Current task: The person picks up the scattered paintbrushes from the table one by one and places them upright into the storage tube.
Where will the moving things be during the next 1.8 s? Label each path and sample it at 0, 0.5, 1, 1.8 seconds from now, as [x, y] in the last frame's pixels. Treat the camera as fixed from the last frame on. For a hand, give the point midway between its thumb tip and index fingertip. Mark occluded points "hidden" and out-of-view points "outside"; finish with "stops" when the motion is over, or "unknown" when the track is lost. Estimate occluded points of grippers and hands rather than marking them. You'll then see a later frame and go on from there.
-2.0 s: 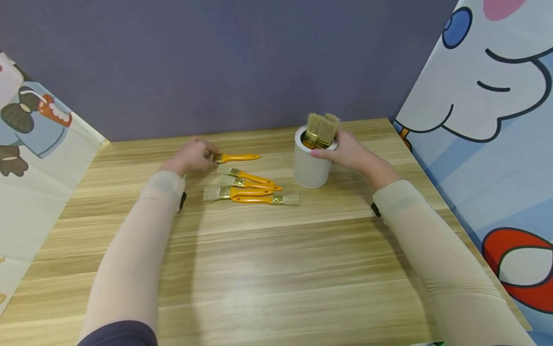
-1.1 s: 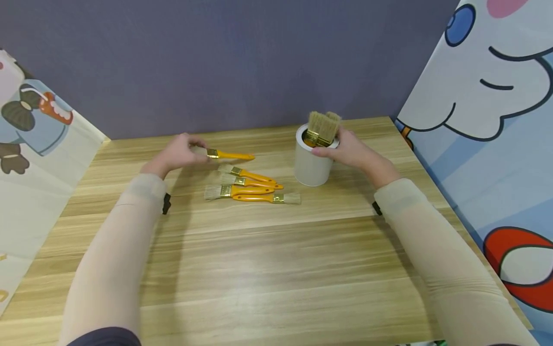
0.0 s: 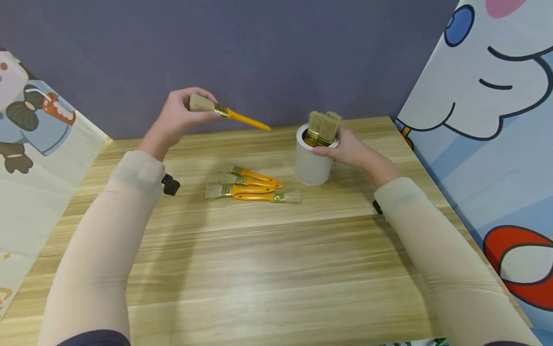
orange-handled paintbrush: [230, 113] [245, 98] [268, 98] [301, 117]
left hand: [219, 108] [235, 90] [260, 87] [304, 104]

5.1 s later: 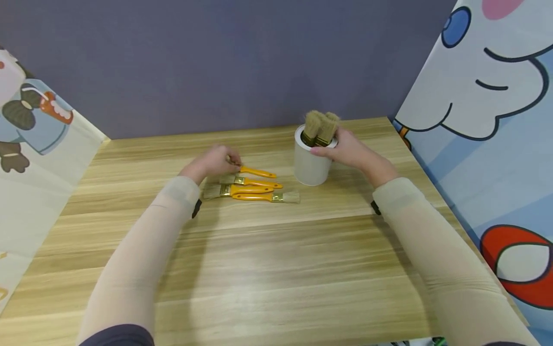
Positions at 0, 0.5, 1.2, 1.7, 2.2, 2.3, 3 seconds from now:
orange-handled paintbrush: [247, 170] [246, 165] [248, 164] [245, 155] [250, 132] [251, 129] [277, 90]
left hand: [242, 168] [239, 166] [235, 166] [236, 151] [239, 128] [240, 124] [275, 74]

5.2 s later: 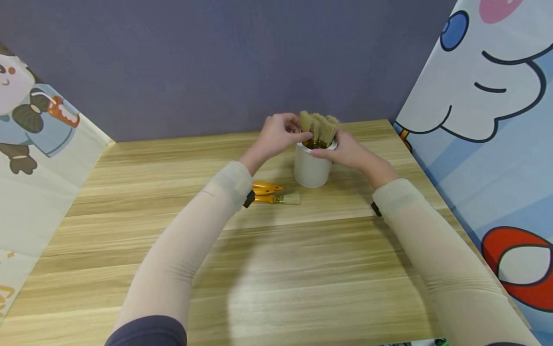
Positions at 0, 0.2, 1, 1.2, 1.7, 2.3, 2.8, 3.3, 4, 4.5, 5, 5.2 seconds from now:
orange-handled paintbrush: [259, 185] [259, 185] [259, 185] [259, 185] [259, 185] [259, 185] [259, 185] [252, 185] [250, 181] [244, 177] [241, 159] [243, 150]
left hand: [310, 131] [310, 135] [314, 133] [313, 132] [313, 128] [285, 129] [246, 161] [243, 184] [239, 180] [235, 176] [234, 154] [233, 146]

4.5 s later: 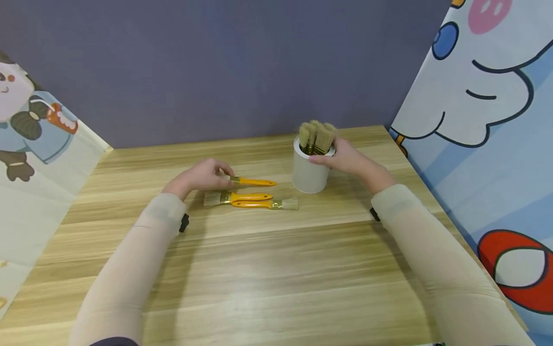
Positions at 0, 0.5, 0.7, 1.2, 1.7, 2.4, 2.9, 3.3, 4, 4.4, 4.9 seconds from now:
orange-handled paintbrush: [245, 182] [243, 164] [243, 156] [251, 138] [260, 125] [297, 121] [309, 126] [314, 137] [315, 143] stops
left hand: [234, 181] [234, 159] [233, 151] [237, 134] [250, 116] [295, 105] [310, 114] [320, 124] [324, 130] [330, 139] [339, 136]

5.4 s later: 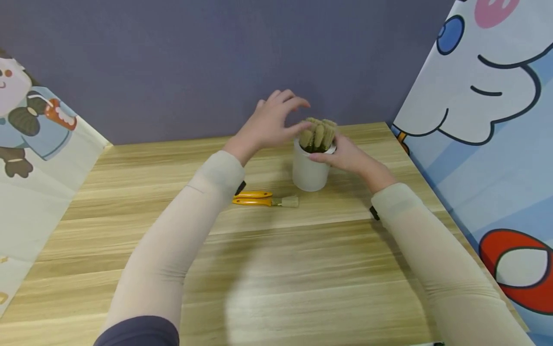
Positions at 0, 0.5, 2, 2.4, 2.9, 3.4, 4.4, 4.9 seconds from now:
wide orange-handled paintbrush: [242, 195] [242, 195] [239, 195] [238, 195] [238, 195] [238, 194] [260, 121] [309, 120]
left hand: [313, 116] [253, 148] [227, 198] [228, 197] [227, 198] [226, 197] [254, 110] [311, 103]

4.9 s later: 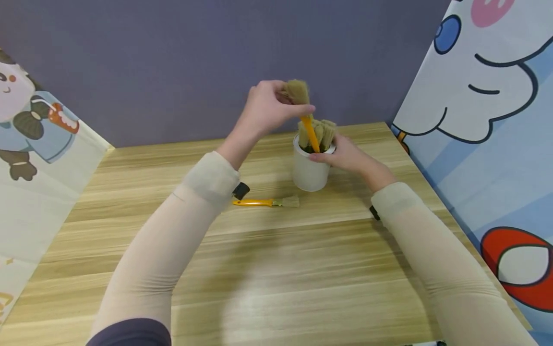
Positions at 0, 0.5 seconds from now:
wide orange-handled paintbrush: [307, 119] [319, 138]
left hand: [309, 103] [323, 122]

